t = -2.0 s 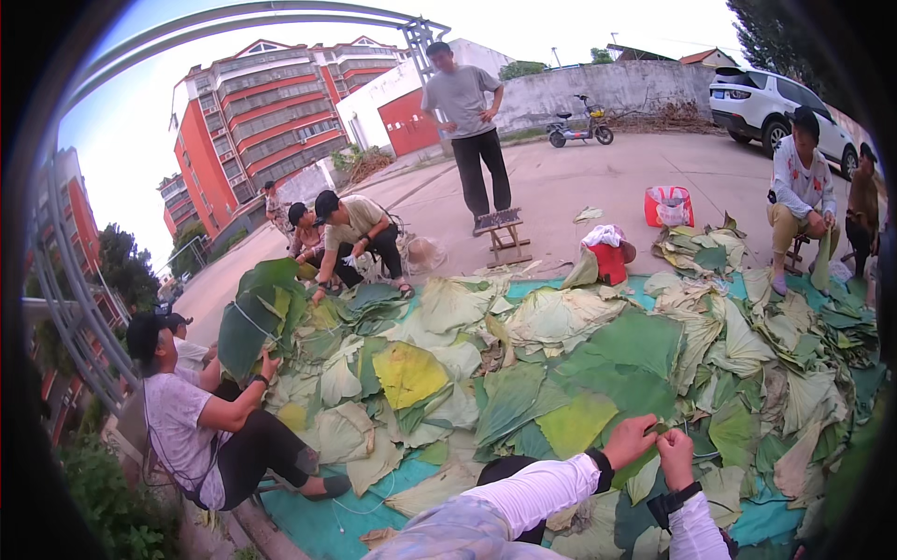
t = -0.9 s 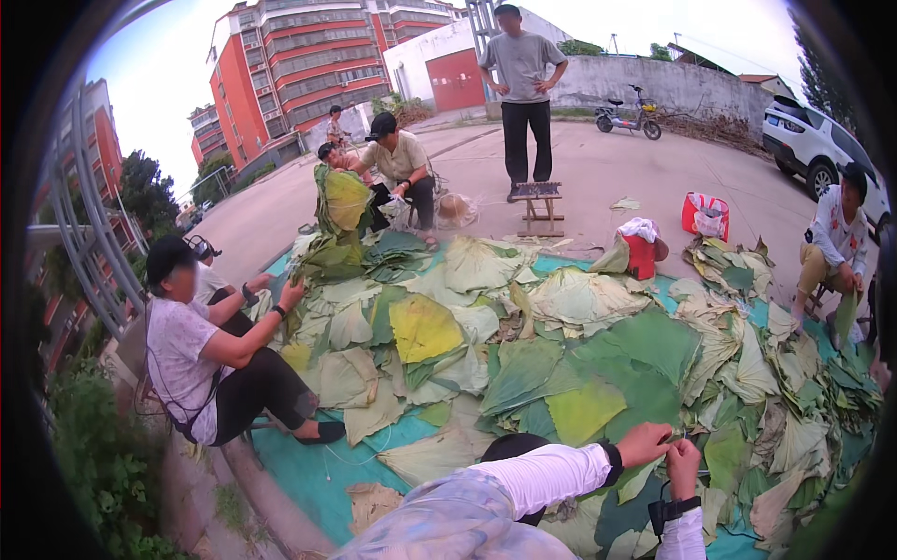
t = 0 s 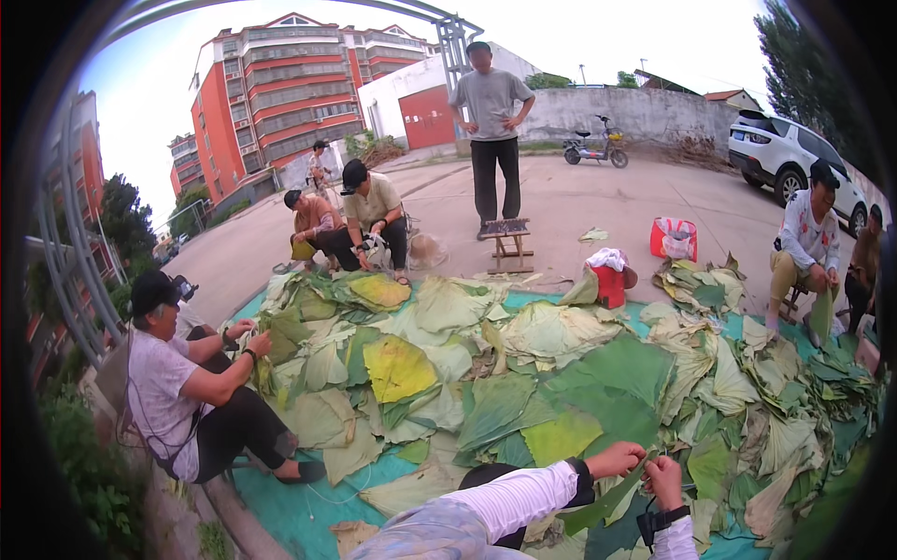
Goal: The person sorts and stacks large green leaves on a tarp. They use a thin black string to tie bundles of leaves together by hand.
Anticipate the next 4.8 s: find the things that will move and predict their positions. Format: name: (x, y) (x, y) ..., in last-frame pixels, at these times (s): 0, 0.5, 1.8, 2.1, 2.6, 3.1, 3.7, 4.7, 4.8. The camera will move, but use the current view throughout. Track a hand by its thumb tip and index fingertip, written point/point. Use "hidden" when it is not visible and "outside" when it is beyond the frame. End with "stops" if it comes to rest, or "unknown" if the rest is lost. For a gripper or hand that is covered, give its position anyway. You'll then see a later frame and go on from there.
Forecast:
thin black string with needle: hidden hidden (653, 458) (661, 464) (660, 456) (636, 460) (625, 470) (640, 501) (641, 503)
folded pale green lotus leaf: (605, 501) (618, 497) (612, 502) (625, 511) (657, 528) (661, 543) (672, 527) stops
left hand: (640, 464)/(642, 461) (639, 463)/(639, 461) (639, 458)/(642, 452) (649, 446)/(651, 439) (602, 391)/(606, 385) (550, 364)/(553, 359) (621, 437)/(623, 435) (614, 461)/(617, 458) (609, 446)/(612, 443)
right hand: (648, 463)/(648, 469) (647, 468)/(645, 472) (647, 472)/(653, 460) (666, 484)/(670, 472) (697, 517)/(707, 505) (709, 542)/(720, 535) (659, 455)/(657, 445) (636, 492)/(634, 495) (639, 492)/(637, 495)

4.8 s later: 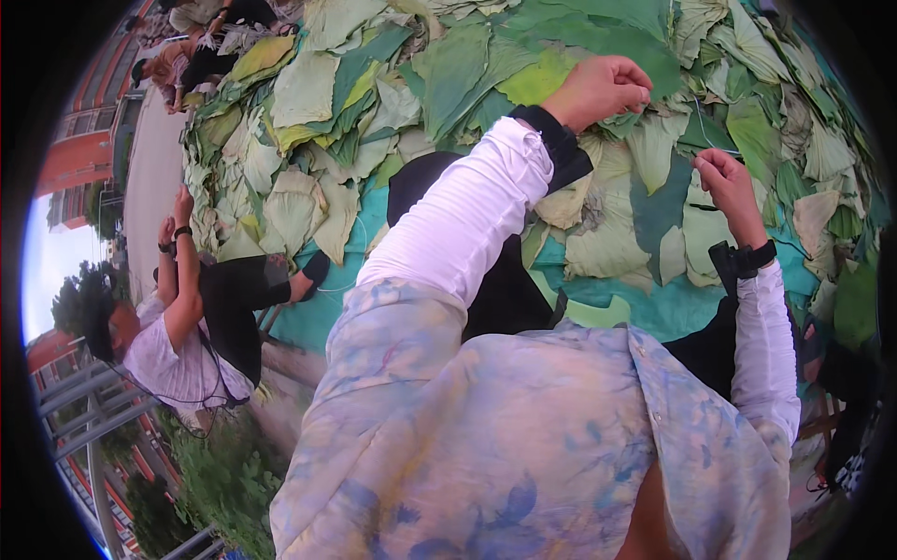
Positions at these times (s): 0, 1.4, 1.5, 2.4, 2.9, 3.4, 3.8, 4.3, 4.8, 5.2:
thin black string with needle: (702, 179) (650, 187) (651, 187) (698, 155) (704, 156) (689, 160) (685, 170) (693, 149) (720, 155) (734, 137)
folded green lotus leaf with pale underside: hidden hidden hidden hidden (541, 9) (559, 76) (556, 77) (554, 72) (570, 47) (788, 133)
stack of folded lotus leaves: (462, 78) (462, 78) (452, 65) (464, 65) (542, 23) (562, 93) (557, 90) (554, 83) stops
left hand: (638, 85)/(640, 81) (455, 130)/(443, 109) (447, 124)/(440, 109) (380, 31)/(375, 37) (436, 9)/(444, 9) (506, 117)/(504, 118) (521, 124)/(513, 123) (487, 104)/(487, 103) (402, 13)/(429, 12) (748, 3)/outside
right hand: (696, 161)/(693, 165) (665, 174)/(662, 180) (662, 173)/(660, 177) (695, 160)/(694, 163) (708, 166)/(707, 169) (692, 165)/(690, 167) (688, 171)/(686, 174) (700, 154)/(697, 156) (719, 158)/(716, 161) (730, 156)/(725, 157)

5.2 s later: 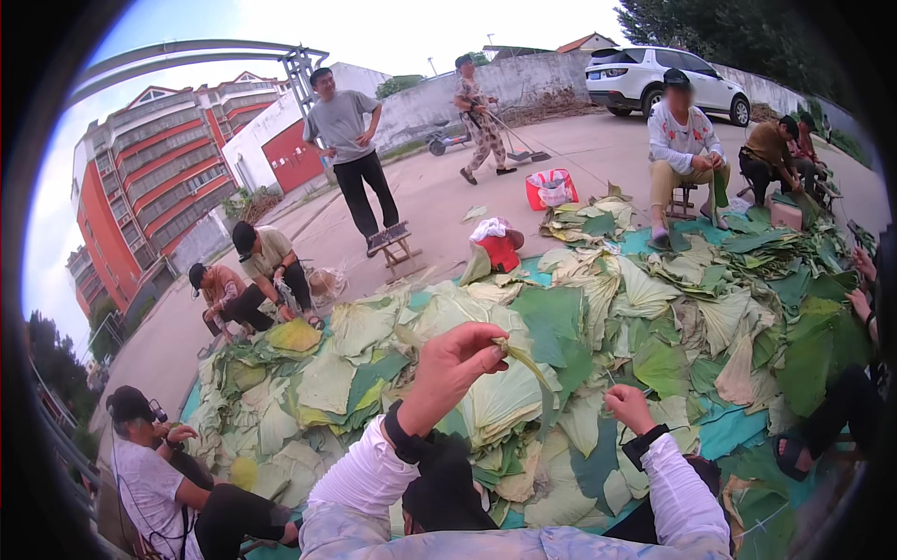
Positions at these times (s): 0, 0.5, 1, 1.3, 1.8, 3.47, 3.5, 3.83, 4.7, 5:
thin black string with needle: (610, 384) (609, 374) (578, 392) (582, 392) (588, 378) (582, 383) (582, 384) (584, 384) (588, 386) (593, 374)
folded green lotus leaf with pale underside: (530, 378) (551, 393) (568, 414) (574, 420) (582, 400) (561, 418) (561, 419) (571, 427) (585, 433) (598, 438)
left hand: (499, 350)/(503, 337) (541, 371)/(536, 369) (575, 383)/(571, 380) (580, 388)/(575, 382) (574, 375)/(575, 366) (575, 386)/(577, 378) (575, 387)/(577, 379) (574, 389)/(574, 385) (576, 382)/(577, 381) (546, 357)/(548, 354)
right hand: (610, 397)/(609, 400) (616, 387)/(614, 390) (580, 398)/(582, 400) (583, 394)/(585, 396) (589, 383)/(591, 387) (585, 387)/(583, 390) (586, 387)/(584, 390) (587, 389)/(586, 388) (600, 384)/(603, 382) (641, 388)/(643, 388)

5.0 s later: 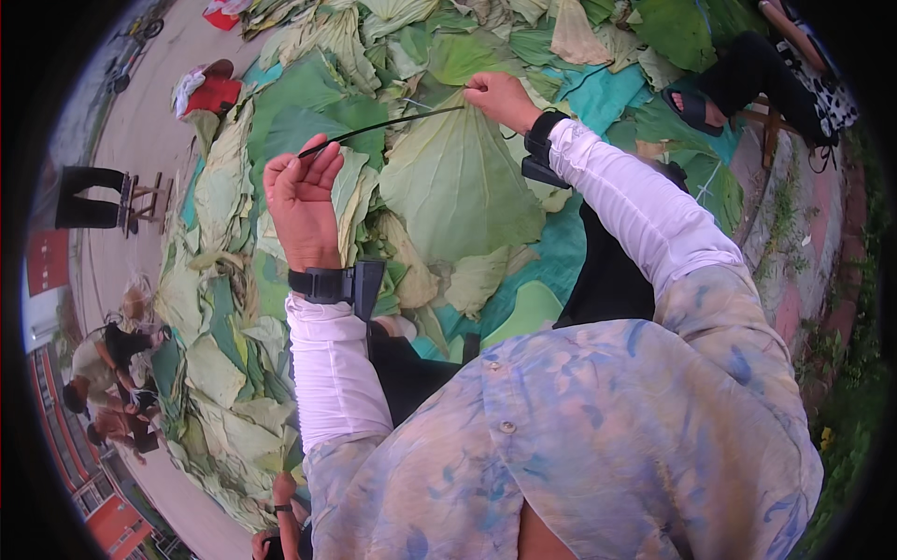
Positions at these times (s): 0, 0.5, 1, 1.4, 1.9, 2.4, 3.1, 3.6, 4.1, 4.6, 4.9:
thin black string with needle: (381, 125) (381, 134) (373, 153) (380, 178) (417, 196) (462, 165) (408, 101) (418, 99) (442, 143) (377, 124) (374, 131)
folded green lotus leaf with pale underside: (455, 182) (528, 145) (528, 149) (519, 115) stops
folded dark green lotus leaf with pale underside: (343, 196) (343, 196) (343, 196) (343, 196) (343, 196) (307, 204) (266, 193) (332, 212) (319, 195) (329, 197) (338, 195)
left hand: (295, 162)/(296, 156) (205, 233)/(213, 220) (213, 231)/(219, 226) (289, 197)/(289, 193) (359, 218)/(362, 214) (335, 255)/(325, 254) (293, 211)/(286, 207) (308, 184)/(304, 193) (316, 156)/(314, 154) (352, 148)/(345, 141) (362, 148)/(355, 136)
right hand: (468, 94)/(470, 93) (554, 85)/(560, 83) (554, 76)/(551, 65) (359, 146)/(348, 137) (396, 194)/(403, 196) (422, 144)/(427, 148) (412, 135)/(412, 139) (412, 102)/(413, 106) (384, 111)/(387, 117) (373, 141)/(378, 143) (374, 136)/(381, 137)

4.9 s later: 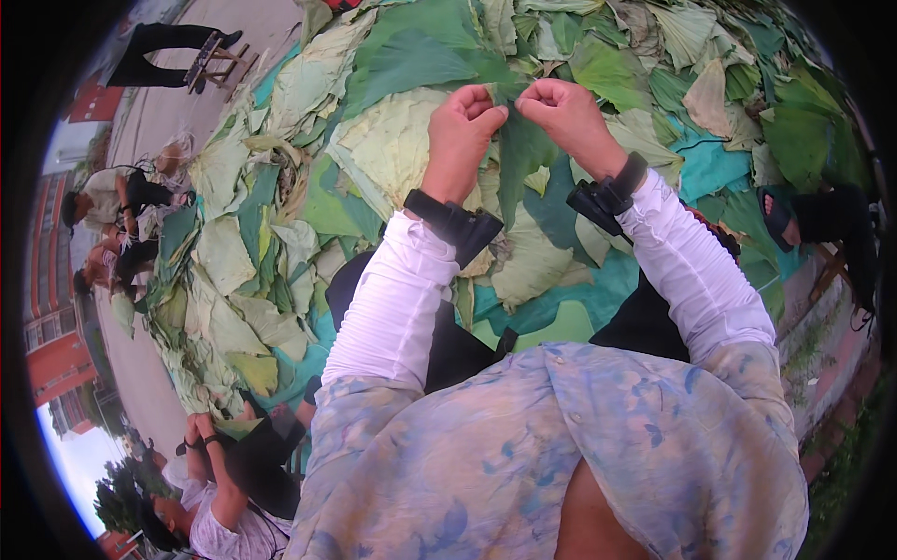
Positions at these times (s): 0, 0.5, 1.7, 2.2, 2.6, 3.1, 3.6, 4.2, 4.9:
thin black string with needle: (521, 98) (527, 97) (526, 107) (538, 103) (522, 90) (498, 99) (505, 107) (492, 158) (574, 179)
folded dark green lotus leaf with pale underside: (519, 151) (518, 161) (519, 173) (520, 187) (555, 151) (602, 171) (621, 183) (598, 187) (598, 187)
left hand: (505, 109)/(501, 93) (520, 125)/(517, 104) (516, 118)/(512, 110) (509, 116)/(509, 112) (428, 84)/(425, 80) (309, 107)/(304, 103) (345, 106)/(340, 101) (482, 158)/(483, 150) (384, 188)/(381, 184)
right hand: (521, 104)/(524, 107) (529, 111)/(529, 112) (527, 115)/(519, 100) (542, 110)/(540, 106) (603, 108)/(601, 108) (649, 136)/(651, 139) (635, 104)/(635, 92) (501, 160)/(492, 157) (545, 142)/(542, 148)

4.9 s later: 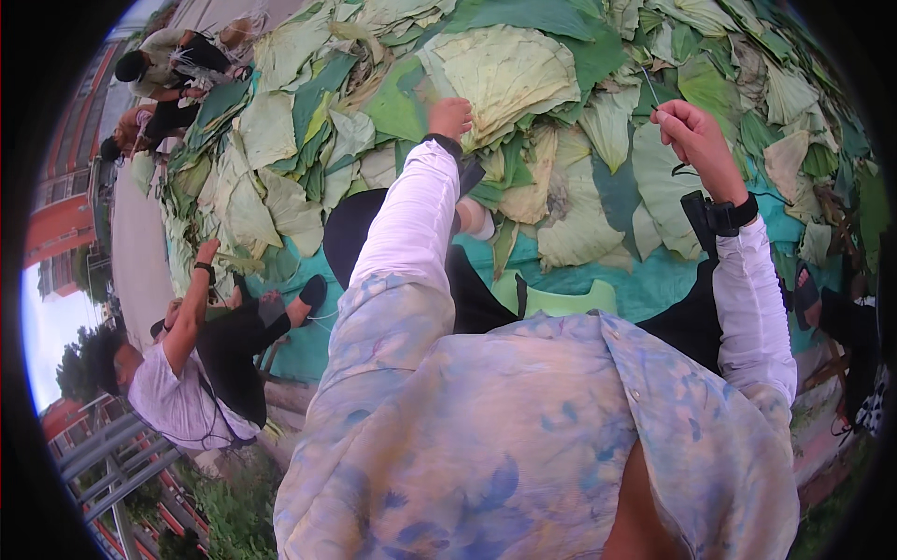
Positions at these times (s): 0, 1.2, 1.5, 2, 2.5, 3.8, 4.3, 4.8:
thin black string with needle: (676, 161) (676, 165) (686, 162) (695, 178) (727, 154) hidden (685, 125) (697, 152)
folded yellowish lotus leaf: (502, 73) (506, 75) (525, 75) (478, 31) (574, 80) (595, 54) (584, 66) (592, 96)
left hand: (469, 105)/(467, 101) (491, 134)/(478, 131) (496, 119)/(485, 118) (444, 36)/(439, 32) (434, 50)/(439, 38) (487, 43)/(478, 28) (518, 65)/(509, 42) (521, 60)/(508, 50)
right hand: (663, 118)/(656, 122) (683, 135)/(676, 139) (692, 136)/(685, 139) (698, 116)/(690, 118) (732, 108)/(723, 103) (677, 133)/(666, 126) (700, 85)/(686, 75) (710, 94)/(701, 90)

